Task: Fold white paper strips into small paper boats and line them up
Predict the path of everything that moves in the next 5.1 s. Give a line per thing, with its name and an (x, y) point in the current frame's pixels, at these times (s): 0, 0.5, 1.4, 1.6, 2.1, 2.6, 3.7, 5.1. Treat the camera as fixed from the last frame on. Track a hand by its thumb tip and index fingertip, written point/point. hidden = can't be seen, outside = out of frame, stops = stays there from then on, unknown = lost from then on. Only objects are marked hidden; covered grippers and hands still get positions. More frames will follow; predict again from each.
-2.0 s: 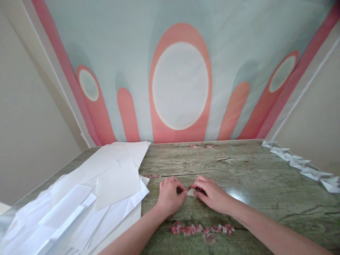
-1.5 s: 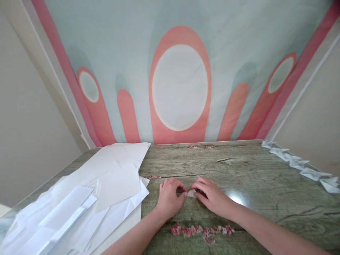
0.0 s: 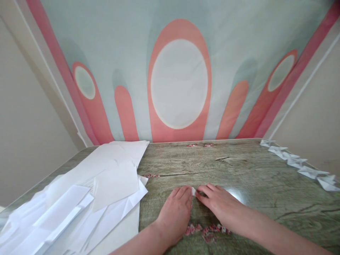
left hand: (193, 209)/(195, 194) (192, 205)/(194, 195) (190, 204)/(193, 194) (191, 205)/(191, 195) (187, 202)/(189, 195) (188, 208)/(186, 196) (190, 199)/(187, 195) (194, 194)/(192, 195)
right hand: (207, 204)/(195, 197) (204, 202)/(200, 204) (200, 195)/(195, 194) (199, 196)/(194, 193) (200, 196)/(195, 193) (201, 197)/(195, 193) (194, 197)/(193, 194) (199, 193)/(199, 198)

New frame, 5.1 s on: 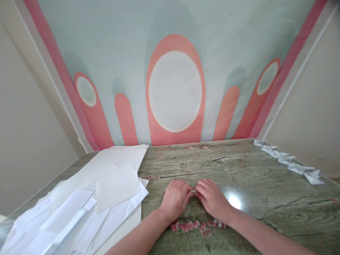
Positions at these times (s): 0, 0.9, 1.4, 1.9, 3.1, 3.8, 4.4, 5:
small white folded paper boat: (193, 191) (192, 188) (192, 189) (193, 193) (192, 192) (192, 186) (193, 179) (193, 178)
left hand: (192, 193)/(190, 194) (191, 190)/(191, 191) (189, 189)/(190, 191) (189, 191)/(189, 191) (190, 191)/(192, 192) (186, 185)/(188, 186) (183, 180)/(183, 181) (184, 179)/(183, 180)
right hand: (196, 191)/(197, 197) (196, 189)/(193, 191) (194, 191)/(192, 190) (196, 191)/(196, 191) (194, 191)/(192, 190) (199, 183)/(197, 187) (202, 175)/(201, 178) (203, 175)/(201, 177)

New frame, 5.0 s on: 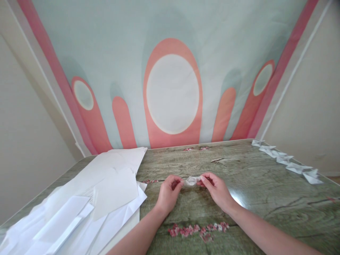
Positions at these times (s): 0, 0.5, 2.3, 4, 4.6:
small white folded paper boat: (191, 181) (190, 186) (316, 178) (326, 186) (326, 186)
left hand: (183, 182)/(182, 183) (183, 185)/(186, 181) (183, 186)/(188, 184) (183, 187)/(188, 186) (166, 193)/(168, 178)
right hand: (202, 177)/(200, 180) (199, 182)/(198, 182) (330, 181)/(329, 179) (285, 180)/(276, 179) (201, 214)/(193, 214)

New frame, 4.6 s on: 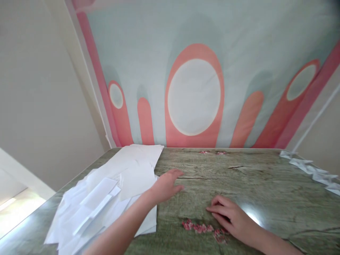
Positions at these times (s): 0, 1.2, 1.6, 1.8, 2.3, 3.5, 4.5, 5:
white rectangular paper sheet: (138, 180) (140, 179) (140, 177) (143, 181) (200, 202) (212, 188) (208, 187) (207, 187)
left hand: (182, 188)/(185, 175) (146, 191)/(147, 181) (143, 183)/(145, 183) (143, 177)/(144, 178) (194, 179)/(196, 185) (201, 191)/(201, 200) (216, 226)/(215, 200) (215, 226)/(214, 200)
right hand: (216, 215)/(207, 213) (217, 213)/(209, 212) (217, 213)/(209, 212) (216, 212)/(208, 211) (226, 204)/(216, 188) (224, 190)/(225, 199) (222, 191)/(223, 194) (224, 190)/(220, 188)

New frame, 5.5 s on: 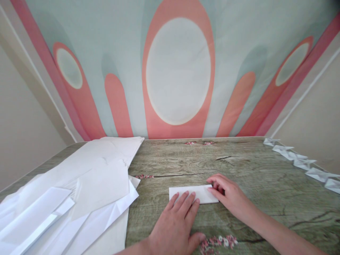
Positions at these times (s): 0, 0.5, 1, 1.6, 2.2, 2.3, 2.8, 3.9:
right hand: (212, 188)/(208, 185) (212, 189)/(210, 183) (209, 198)/(206, 188) (208, 199)/(205, 189) (206, 202)/(199, 188) (204, 203)/(196, 188) (204, 205)/(196, 191) (204, 205)/(195, 188)

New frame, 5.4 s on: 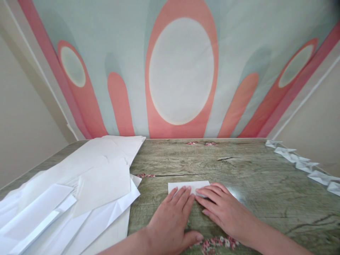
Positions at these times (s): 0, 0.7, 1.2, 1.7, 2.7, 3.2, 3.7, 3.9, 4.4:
left hand: (206, 240)/(197, 198) (204, 239)/(195, 200) (203, 240)/(196, 200) (202, 230)/(195, 200) (182, 222)/(175, 209) (182, 227)/(180, 213) (183, 222)/(179, 209) (183, 223)/(180, 210) (180, 211)/(176, 197)
right hand: (204, 209)/(194, 200) (215, 205)/(206, 198) (219, 205)/(206, 196) (209, 210)/(199, 199) (226, 204)/(213, 198) (214, 190)/(207, 178) (210, 199)/(207, 184) (209, 200)/(206, 183) (213, 197)/(208, 180)

